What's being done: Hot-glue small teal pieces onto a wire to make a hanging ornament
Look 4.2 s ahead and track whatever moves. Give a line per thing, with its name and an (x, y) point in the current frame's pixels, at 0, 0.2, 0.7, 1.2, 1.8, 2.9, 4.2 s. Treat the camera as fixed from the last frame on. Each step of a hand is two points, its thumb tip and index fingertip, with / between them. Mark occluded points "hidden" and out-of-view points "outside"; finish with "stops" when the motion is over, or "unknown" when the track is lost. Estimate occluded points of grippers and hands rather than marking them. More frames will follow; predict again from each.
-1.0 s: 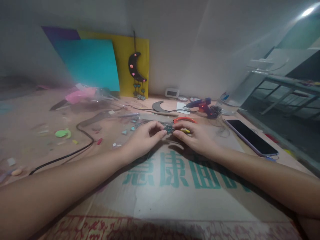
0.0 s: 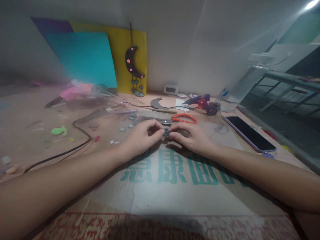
small teal star-shaped piece: (166, 133) (166, 135) (168, 132) (169, 127) (169, 128) (168, 130) (168, 130)
left hand: (164, 131)/(163, 134) (163, 134)/(164, 136) (167, 135)/(166, 133) (162, 125)/(162, 123) (157, 127)/(158, 124) (153, 130)/(157, 125) (162, 125)/(159, 122)
right hand: (170, 134)/(169, 135) (170, 135)/(169, 136) (170, 134)/(170, 137) (173, 127)/(173, 131) (173, 126)/(173, 130) (172, 128)/(173, 133) (172, 129)/(173, 133)

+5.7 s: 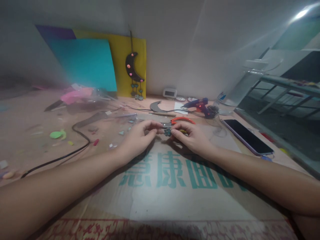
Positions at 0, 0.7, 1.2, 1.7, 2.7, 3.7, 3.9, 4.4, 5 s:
left hand: (158, 129)/(161, 127) (164, 137)/(163, 139) stops
right hand: (171, 131)/(172, 134) (171, 134)/(170, 135) (170, 135)/(170, 138) (168, 138)/(169, 140) (168, 139)/(168, 140) (169, 137)/(169, 138) stops

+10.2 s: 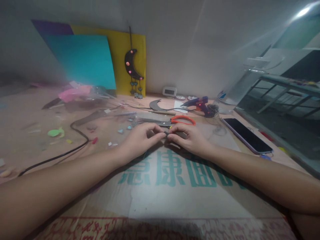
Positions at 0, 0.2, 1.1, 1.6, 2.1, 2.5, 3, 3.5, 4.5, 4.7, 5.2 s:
small teal star-shaped piece: (166, 134) (166, 135) (166, 135) (166, 135) (165, 131) (162, 125) stops
left hand: (165, 134)/(162, 137) (165, 136)/(163, 137) (164, 136)/(162, 139) (163, 136)/(162, 139) (164, 132)/(160, 136) (160, 126)/(158, 132) stops
right hand: (168, 136)/(169, 137) (168, 136)/(169, 137) (168, 137)/(169, 138) (168, 137)/(169, 139) (170, 132)/(172, 135) (172, 130)/(173, 133) (176, 132)/(174, 136) (173, 131)/(172, 132) (173, 130)/(169, 128) (170, 133)/(170, 134) (173, 129)/(173, 131)

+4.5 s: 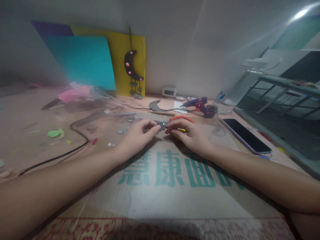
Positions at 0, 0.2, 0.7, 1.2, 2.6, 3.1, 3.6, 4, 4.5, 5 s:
right hand: (172, 130)/(168, 128) (170, 133)/(170, 134) (173, 130)/(173, 132) (170, 131)/(173, 134) (177, 131)/(169, 129) (177, 131)/(169, 128) (178, 131)/(171, 130) (178, 131)/(171, 129) (180, 134)/(175, 131) (179, 133)/(177, 133)

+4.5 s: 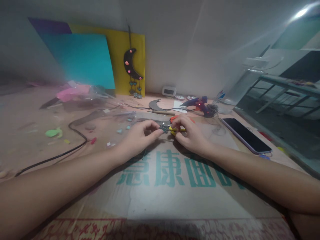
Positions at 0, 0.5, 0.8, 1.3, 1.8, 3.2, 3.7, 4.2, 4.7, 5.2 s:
right hand: (180, 133)/(175, 130) (179, 133)/(177, 132) (179, 132)/(174, 132) (180, 133)/(174, 131) (179, 132)/(172, 130) (171, 131)/(170, 134) (171, 131)/(171, 134) (172, 130)/(171, 135) (170, 132)/(171, 137) (170, 132)/(171, 137)

